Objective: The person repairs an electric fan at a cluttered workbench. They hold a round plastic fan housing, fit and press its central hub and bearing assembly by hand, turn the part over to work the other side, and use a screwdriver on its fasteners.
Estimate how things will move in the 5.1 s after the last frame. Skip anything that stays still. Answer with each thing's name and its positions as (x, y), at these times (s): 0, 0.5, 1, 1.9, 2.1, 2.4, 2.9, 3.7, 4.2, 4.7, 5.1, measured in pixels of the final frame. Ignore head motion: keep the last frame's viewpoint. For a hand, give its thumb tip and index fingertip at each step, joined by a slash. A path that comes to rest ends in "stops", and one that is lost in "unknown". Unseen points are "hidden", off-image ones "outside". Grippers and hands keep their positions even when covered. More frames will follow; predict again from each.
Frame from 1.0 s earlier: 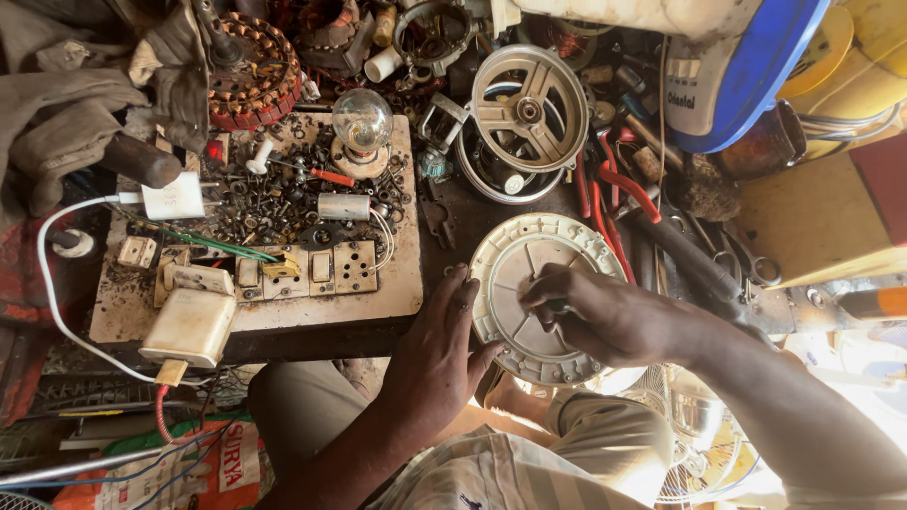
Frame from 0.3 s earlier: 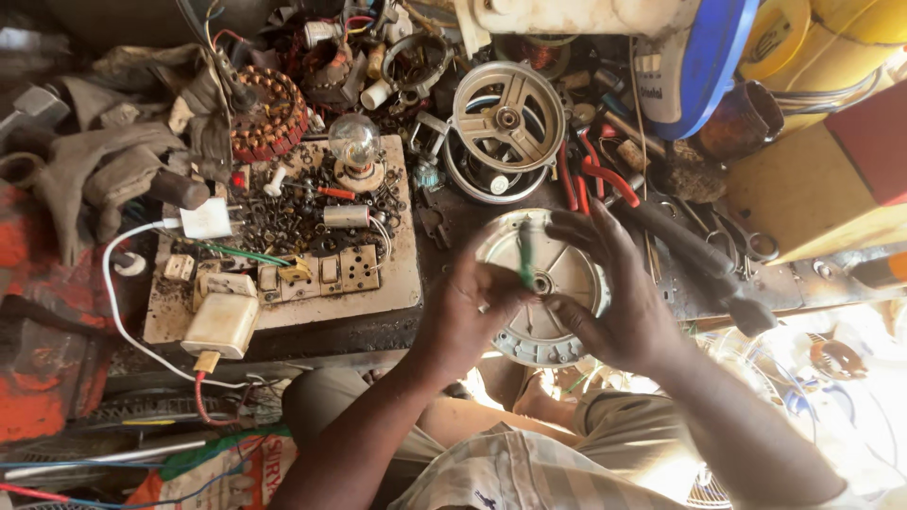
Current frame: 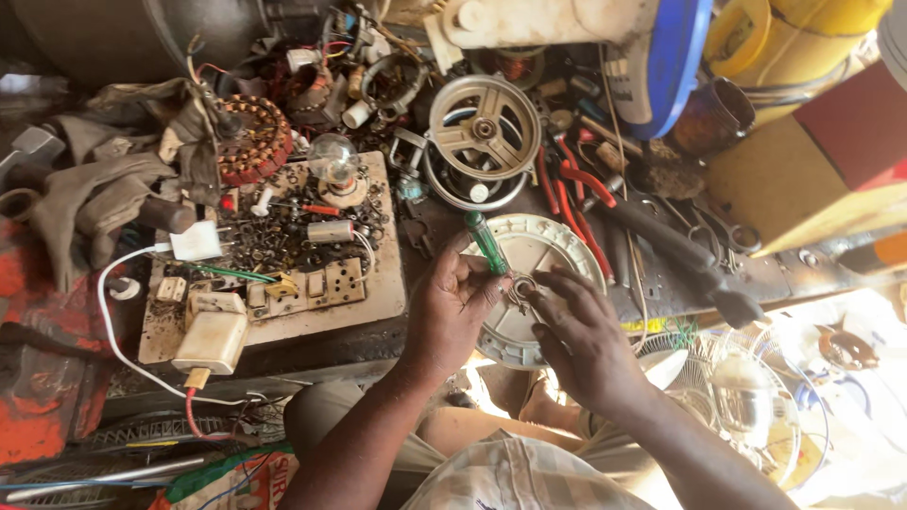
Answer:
green-handled screwdriver: (490, 251) (479, 246) (466, 245) (502, 237) (510, 245) (521, 251) (542, 274) (509, 225) (469, 202) hidden hidden
left hand: (504, 280)/(482, 226) (499, 271)/(482, 232) (485, 265)/(469, 233) (507, 258)/(496, 223) (520, 263)/(505, 247) (527, 270)/(514, 251) (538, 290)/(536, 267) (526, 249)/(508, 237) (483, 227)/(469, 218) (559, 179)/(550, 156) (495, 347)/(478, 309)
right hand: (538, 330)/(525, 291) (572, 330)/(537, 305) (575, 334)/(547, 307) (600, 302)/(592, 275) (619, 312)/(617, 285) (611, 335)/(609, 306) (610, 342)/(608, 309) (555, 318)/(534, 281) (571, 307)/(556, 289) (579, 308)/(561, 281) (540, 317)/(519, 277)

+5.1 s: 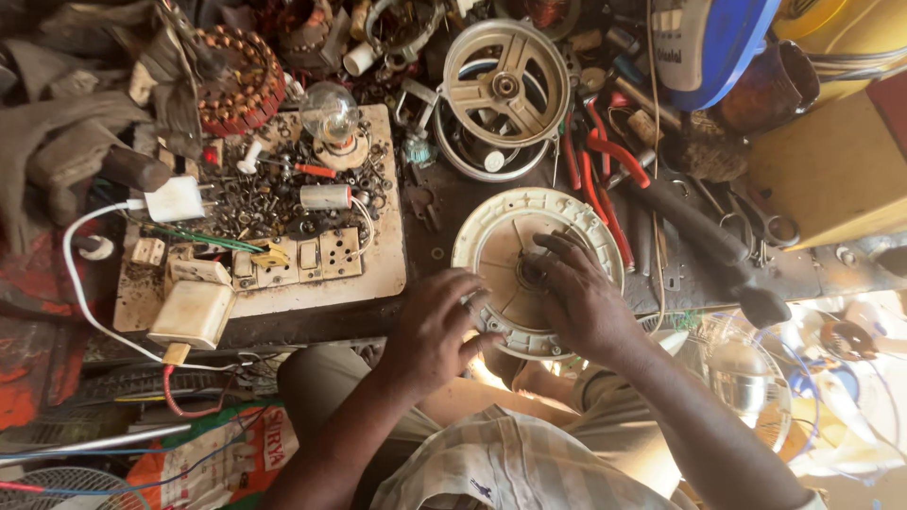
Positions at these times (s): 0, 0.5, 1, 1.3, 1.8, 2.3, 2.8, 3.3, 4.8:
left hand: (500, 330)/(485, 288) (512, 355)/(491, 300) (484, 329)/(481, 298) (481, 326)/(479, 298) (481, 327)/(478, 299) (491, 340)/(479, 298) (468, 320)/(474, 291) (490, 335)/(474, 286) (482, 323)/(470, 278)
right hand: (550, 299)/(531, 255) (528, 318)/(543, 255) (553, 312)/(551, 250) (547, 312)/(545, 248) (561, 309)/(546, 257) (546, 322)/(538, 261) (547, 307)/(553, 245) (541, 324)/(542, 258) (540, 325)/(540, 259)

